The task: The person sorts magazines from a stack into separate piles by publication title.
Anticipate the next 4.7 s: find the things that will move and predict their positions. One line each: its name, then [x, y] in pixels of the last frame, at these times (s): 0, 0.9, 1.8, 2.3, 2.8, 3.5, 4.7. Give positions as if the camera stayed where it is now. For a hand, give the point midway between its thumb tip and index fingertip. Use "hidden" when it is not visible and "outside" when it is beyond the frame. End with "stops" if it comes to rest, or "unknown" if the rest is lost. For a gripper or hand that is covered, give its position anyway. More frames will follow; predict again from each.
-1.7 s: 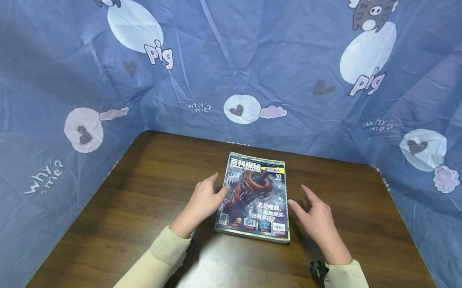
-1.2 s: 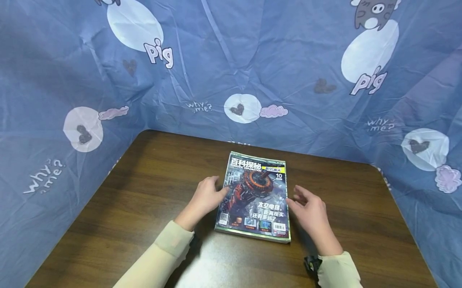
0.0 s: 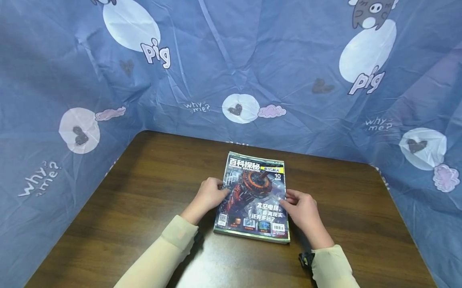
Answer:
dark blue science magazine: [253, 193] [253, 193] [253, 191] [251, 187] [243, 181] [224, 174] [186, 162]
left hand: [226, 186] [225, 184] [227, 184] [224, 180] [214, 177] [196, 170] [160, 159]
right hand: [279, 192] [277, 193] [277, 193] [276, 190] [267, 189] [249, 179] [211, 166]

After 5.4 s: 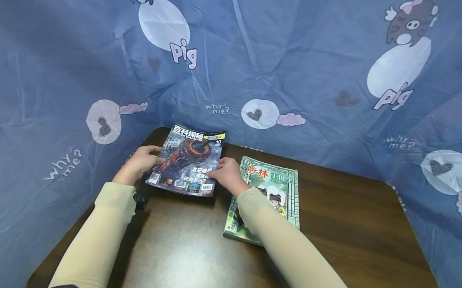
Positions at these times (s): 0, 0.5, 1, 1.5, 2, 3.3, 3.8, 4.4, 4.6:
left hand: [167, 155] [163, 153] [162, 155] [161, 157] [159, 161] [219, 157] [231, 168] [235, 182] [236, 184]
right hand: [212, 169] [208, 170] [204, 172] [204, 173] [203, 175] [241, 161] [278, 175] [299, 196] [301, 198]

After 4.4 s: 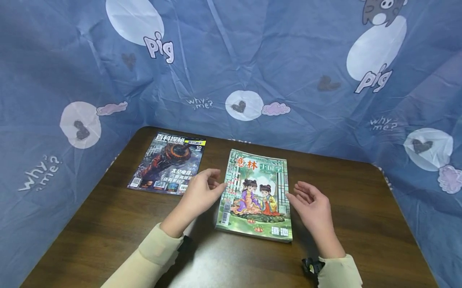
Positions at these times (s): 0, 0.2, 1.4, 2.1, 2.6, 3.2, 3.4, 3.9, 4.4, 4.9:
green magazine with two cartoon girls: [256, 191] [256, 191] [256, 191] [256, 192] [256, 191] [257, 191] [257, 190] [258, 190] [259, 187] [272, 184]
left hand: [222, 177] [222, 179] [223, 184] [226, 182] [227, 184] [229, 181] [228, 182] [229, 185] [231, 181] [240, 179]
right hand: [287, 186] [288, 188] [286, 194] [283, 191] [281, 191] [281, 191] [281, 191] [280, 192] [281, 194] [292, 192]

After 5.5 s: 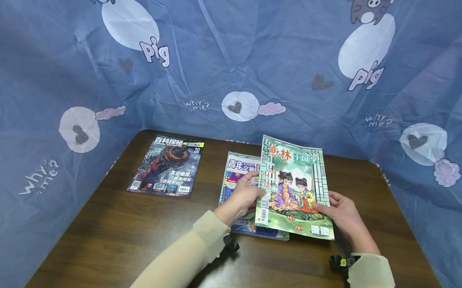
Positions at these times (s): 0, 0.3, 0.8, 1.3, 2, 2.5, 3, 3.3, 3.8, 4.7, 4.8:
green magazine with two cartoon girls: [293, 185] [306, 186] [322, 189] [333, 189] [345, 189] [349, 189] [348, 189] [346, 189] [345, 190] stops
left hand: [260, 180] [271, 181] [286, 183] [298, 183] [309, 182] [313, 181] [311, 184] [310, 184] [311, 191] [307, 181] [306, 177]
right hand: [310, 194] [322, 195] unknown

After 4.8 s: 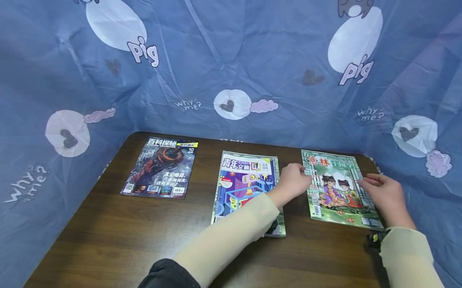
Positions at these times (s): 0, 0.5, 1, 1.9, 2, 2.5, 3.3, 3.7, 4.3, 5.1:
left hand: [300, 173] [281, 157] [249, 159] [214, 174] [212, 175] [212, 177] [214, 164] [219, 157] [220, 157] [222, 155]
right hand: [354, 176] [340, 166] [321, 166] [292, 180] [290, 181] [285, 185] [280, 194] [277, 203] [277, 206] [273, 205]

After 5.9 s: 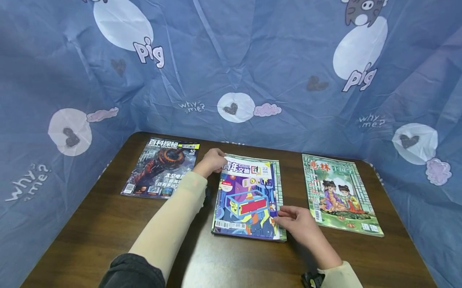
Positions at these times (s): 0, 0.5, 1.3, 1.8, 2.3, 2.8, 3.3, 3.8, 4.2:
purple illustrated magazine: [247, 195] [244, 196] [242, 195] [241, 194] [241, 194] [230, 199] [217, 209] [200, 221] [185, 234]
left hand: [223, 159] [221, 166] [224, 165] [222, 163] [221, 162] [212, 166] [201, 173] [187, 183] [172, 193]
right hand: [273, 210] [269, 210] [266, 211] [265, 211] [263, 214] [251, 222] [241, 232] [224, 246] [211, 257]

